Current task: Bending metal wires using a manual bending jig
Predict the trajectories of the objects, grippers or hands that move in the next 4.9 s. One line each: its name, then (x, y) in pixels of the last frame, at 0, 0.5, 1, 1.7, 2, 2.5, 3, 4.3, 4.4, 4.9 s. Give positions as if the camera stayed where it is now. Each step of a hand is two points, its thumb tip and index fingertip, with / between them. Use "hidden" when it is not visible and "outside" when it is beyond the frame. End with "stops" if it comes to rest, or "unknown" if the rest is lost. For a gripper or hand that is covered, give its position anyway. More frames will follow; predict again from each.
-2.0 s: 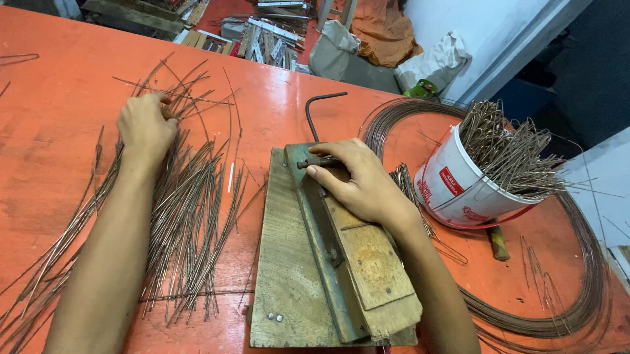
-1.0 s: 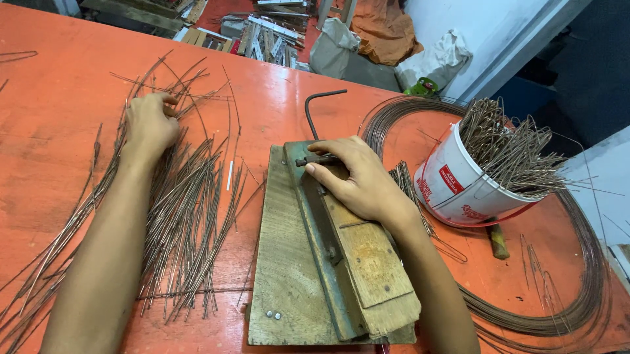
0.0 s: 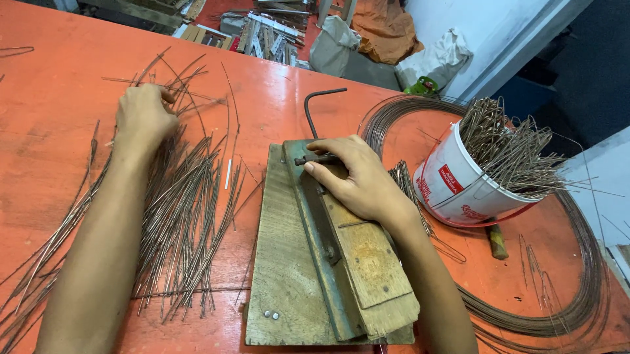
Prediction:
pair of thin copper wires: hidden hidden (242, 51) (294, 77) (300, 78) (284, 84) (286, 81) (313, 131) (317, 135) (324, 150)
left hand: (167, 113)/(172, 103) (149, 111)/(168, 103) (246, 71)/(251, 46) (288, 98)/(300, 76) (292, 100)/(302, 84) (286, 69)/(281, 44) (291, 85)/(285, 63) (316, 125)/(312, 112) (319, 132)/(318, 119) (323, 145)/(324, 133)
right hand: (309, 165)/(307, 148) (310, 168)/(307, 149) (310, 167)/(307, 149) (309, 166)/(306, 149) (309, 166)/(306, 148) (349, 131)/(339, 122) (355, 124)/(346, 119) (353, 123)/(351, 118) (353, 123)/(351, 118) (347, 128)/(348, 121)

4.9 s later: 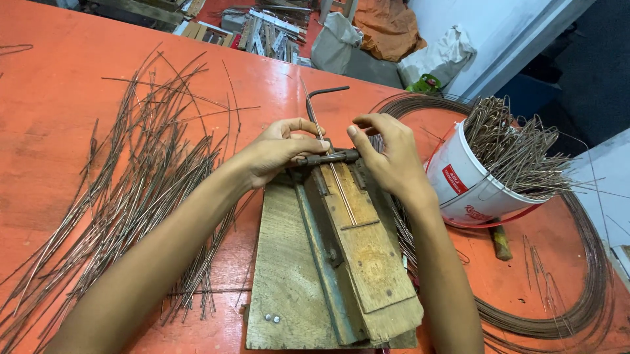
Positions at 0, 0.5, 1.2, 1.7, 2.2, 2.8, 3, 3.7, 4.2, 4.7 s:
bent metal jig lever: (309, 107) (309, 107) (309, 107) (309, 107) (307, 105) (314, 94) (315, 90) (337, 64) (405, 59) (477, 176)
pair of thin copper wires: (327, 151) (329, 152) (331, 152) (328, 153) (329, 151) (334, 152) (334, 152) (347, 202) stops
left hand: (326, 147)/(326, 134) (327, 148)/(326, 136) (328, 150)/(326, 138) (327, 150)/(326, 136) (330, 149)/(326, 135) (328, 149)/(323, 135) (326, 145)/(320, 132) (317, 140)/(311, 134) (314, 138)/(310, 143) (316, 140)/(309, 135)
right hand: (351, 129)/(351, 122) (350, 127)/(349, 124) (352, 129)/(346, 126) (374, 108)/(364, 121) (317, 131)/(324, 146) (321, 138)/(335, 152) (322, 136)/(335, 151) (319, 94)/(333, 103) (354, 80)/(382, 85) (383, 152)/(410, 152)

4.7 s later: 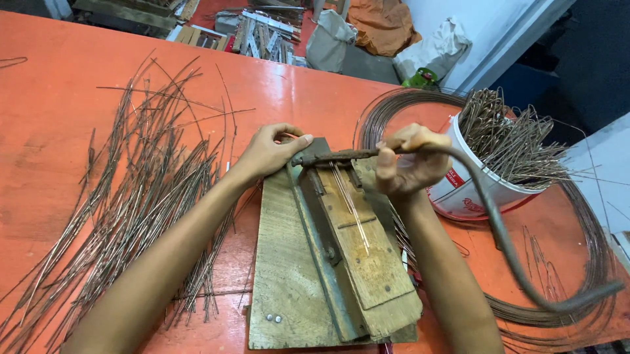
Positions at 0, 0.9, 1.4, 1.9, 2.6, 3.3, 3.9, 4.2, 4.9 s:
bent metal jig lever: (471, 169) (464, 209) (403, 57) (363, 59) (310, 90) (304, 110) stops
pair of thin copper wires: (348, 202) (348, 202) (348, 202) (348, 202) (348, 202) (348, 202) (341, 199) (340, 196) (337, 181)
left hand: (312, 140)/(305, 135) (311, 139)/(306, 136) (311, 138)/(307, 135) (311, 140)/(307, 137) (312, 139)/(308, 137) (311, 141)/(306, 138) (331, 132)/(331, 146) (334, 140)/(339, 146) (322, 135)/(325, 133)
right hand: (378, 149)/(405, 148) (403, 179)/(400, 167) (392, 88)/(373, 87) (372, 101)/(350, 76) (358, 105)/(315, 130) (349, 112)/(330, 158) (356, 281)/(337, 147) (349, 266)/(335, 142) (354, 240)/(336, 123)

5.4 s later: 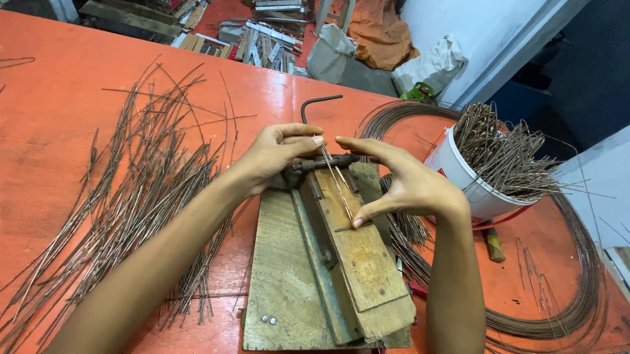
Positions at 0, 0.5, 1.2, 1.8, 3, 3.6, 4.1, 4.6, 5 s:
pair of thin copper wires: (337, 180) (330, 169) (329, 166) (293, 113) (299, 101) (316, 115) (319, 117) (326, 126) (343, 143)
left hand: (321, 141)/(322, 134) (319, 137)/(319, 129) (320, 135)/(322, 127) (272, 84)/(274, 77) (283, 79)/(278, 43) (303, 100)/(302, 62) (303, 101)/(304, 61) (319, 112)/(317, 74) (348, 149)/(349, 116)
right hand: (355, 225)/(340, 141) (353, 222)/(339, 143) (348, 223)/(332, 142) (335, 175)/(334, 138) (341, 161)/(348, 132) (337, 170)/(343, 145) (348, 171)/(352, 143) (338, 162)/(360, 121) (348, 169)/(369, 131)

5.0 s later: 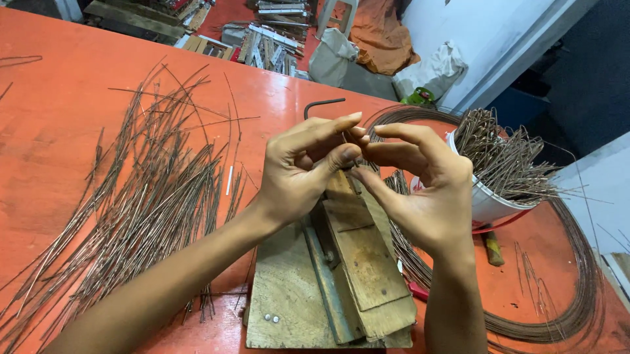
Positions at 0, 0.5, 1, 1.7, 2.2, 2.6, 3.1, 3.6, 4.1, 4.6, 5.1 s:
pair of thin copper wires: (349, 146) (407, 155) (404, 178) hidden hidden hidden hidden hidden hidden hidden hidden
left hand: (354, 151)/(356, 119) (338, 126)/(342, 110) (332, 124)/(337, 114) (287, 78)/(298, 71) (282, 78)/(293, 71) (267, 64)/(280, 56) (199, 118)/(190, 106) (182, 125)/(173, 104) (184, 130)/(181, 114) (195, 127)/(196, 114) (191, 129)/(198, 114)
right hand: (354, 170)/(374, 134) (407, 171)/(410, 140) (400, 193)/(400, 168) (391, 191)/(395, 168) (388, 191)/(395, 176) (384, 187)/(385, 169) (385, 157)/(383, 147) (407, 129)/(342, 128) (398, 128)/(342, 135) (388, 125)/(340, 135) (380, 124)/(338, 137)

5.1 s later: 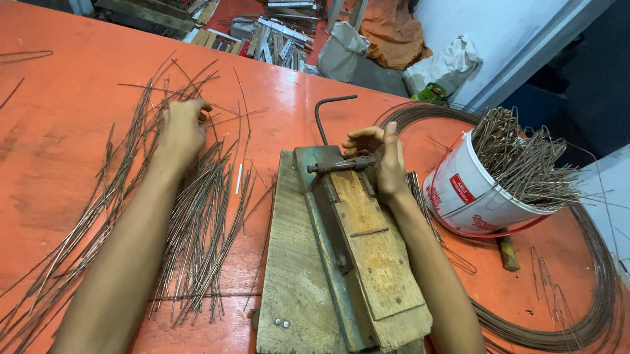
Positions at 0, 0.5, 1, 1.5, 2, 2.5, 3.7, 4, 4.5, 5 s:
pair of thin copper wires: hidden hidden hidden (295, 106) (328, 95) (330, 101) (299, 102) (302, 116) (324, 135) (332, 152)
left hand: (200, 125)/(207, 110) (188, 119)/(197, 103) (170, 47)/(183, 18) (302, 80)/(306, 43) (316, 124)/(334, 107) (314, 134)/(333, 114) (311, 119)/(307, 93) (310, 123)/(307, 105) (333, 139)/(332, 122) (333, 157)/(335, 126)
right hand: (395, 123)/(350, 135) (374, 126)/(352, 134) (369, 129)/(349, 138) stops

